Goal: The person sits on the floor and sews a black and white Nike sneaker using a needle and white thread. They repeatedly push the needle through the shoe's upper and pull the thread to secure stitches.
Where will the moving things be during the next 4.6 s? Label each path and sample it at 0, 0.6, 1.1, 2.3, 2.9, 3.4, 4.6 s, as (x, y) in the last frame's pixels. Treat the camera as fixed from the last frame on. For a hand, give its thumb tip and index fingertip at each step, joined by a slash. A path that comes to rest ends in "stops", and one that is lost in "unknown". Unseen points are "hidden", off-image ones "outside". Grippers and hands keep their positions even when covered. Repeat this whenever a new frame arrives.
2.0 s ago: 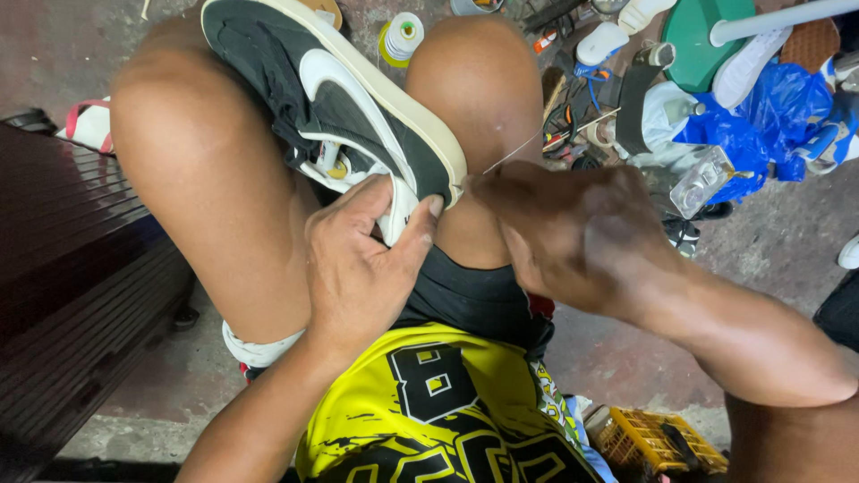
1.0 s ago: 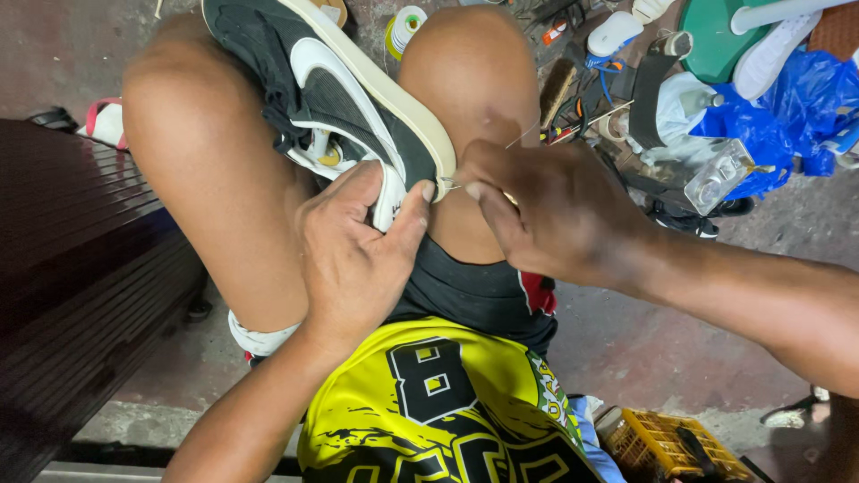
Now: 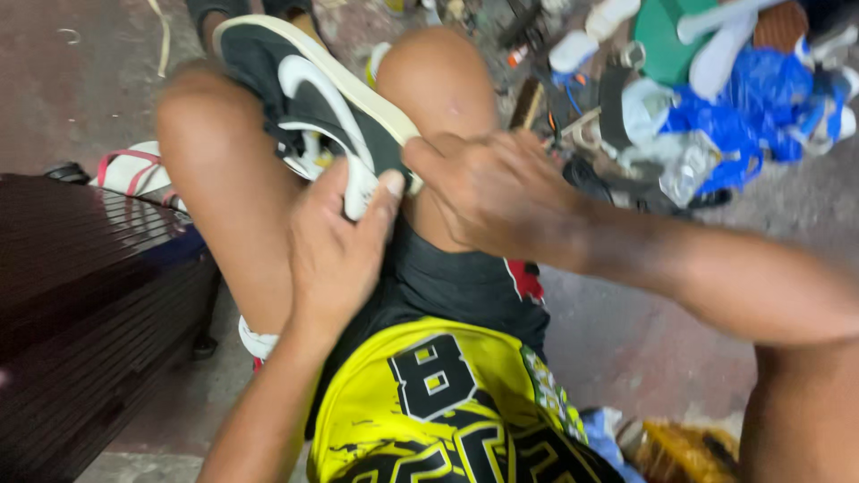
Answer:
black and white Nike sneaker: (322, 107) (312, 125) (317, 125) (346, 137) (342, 142) (337, 137) (308, 136)
sewing awl needle: hidden (477, 178) (470, 176) (427, 188) (431, 198) (492, 157) (490, 198)
white thread: hidden hidden (329, 210) (488, 143) (476, 157) (466, 169) (418, 216)
left hand: (384, 190)/(374, 194) (299, 211)/(297, 189) (302, 196)/(314, 207) (366, 197)/(378, 206) (368, 200)/(386, 195) (338, 206)/(349, 185) (367, 223)/(345, 152)
right hand: (437, 186)/(428, 167) (456, 181)/(463, 176) (460, 182)/(458, 176) (436, 193)/(430, 187) (434, 210)/(447, 192) (488, 168)/(541, 165) (443, 220)/(451, 215)

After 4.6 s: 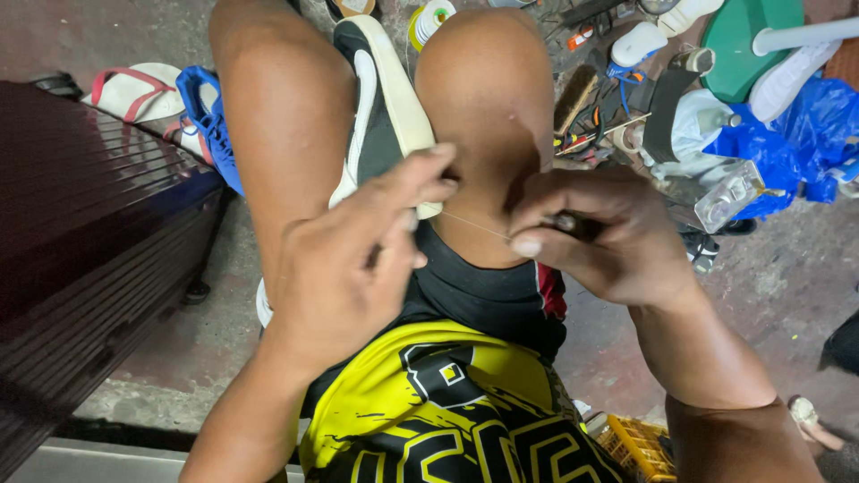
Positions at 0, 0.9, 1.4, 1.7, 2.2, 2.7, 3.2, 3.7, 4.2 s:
black and white Nike sneaker: (383, 121) (383, 121) (383, 121) (401, 139) (417, 117) (413, 115) (409, 124) (418, 130) (399, 140)
sewing awl needle: (564, 223) (541, 218) (527, 215) (496, 182) (527, 227) (530, 218) (520, 219) (538, 223) (545, 246)
white thread: (472, 224) (503, 155) (467, 191) (501, 214) (539, 253) (291, 201) (280, 207) (290, 200) (279, 206)
left hand: (418, 228)/(413, 146) (465, 237)/(397, 107) (340, 212)/(338, 180) (383, 205)/(385, 158) (433, 217)/(402, 215) (179, 176)/(138, 230) (433, 209)/(430, 204) (415, 216)/(394, 215) (417, 218)/(381, 220)
right hand: (504, 237)/(513, 232) (688, 143)/(685, 108) (497, 216)/(478, 155) (444, 230)/(458, 145) (472, 242)/(503, 182) (464, 232)/(492, 174) (467, 242)/(487, 184) (481, 263)/(525, 151) (505, 278)/(526, 153)

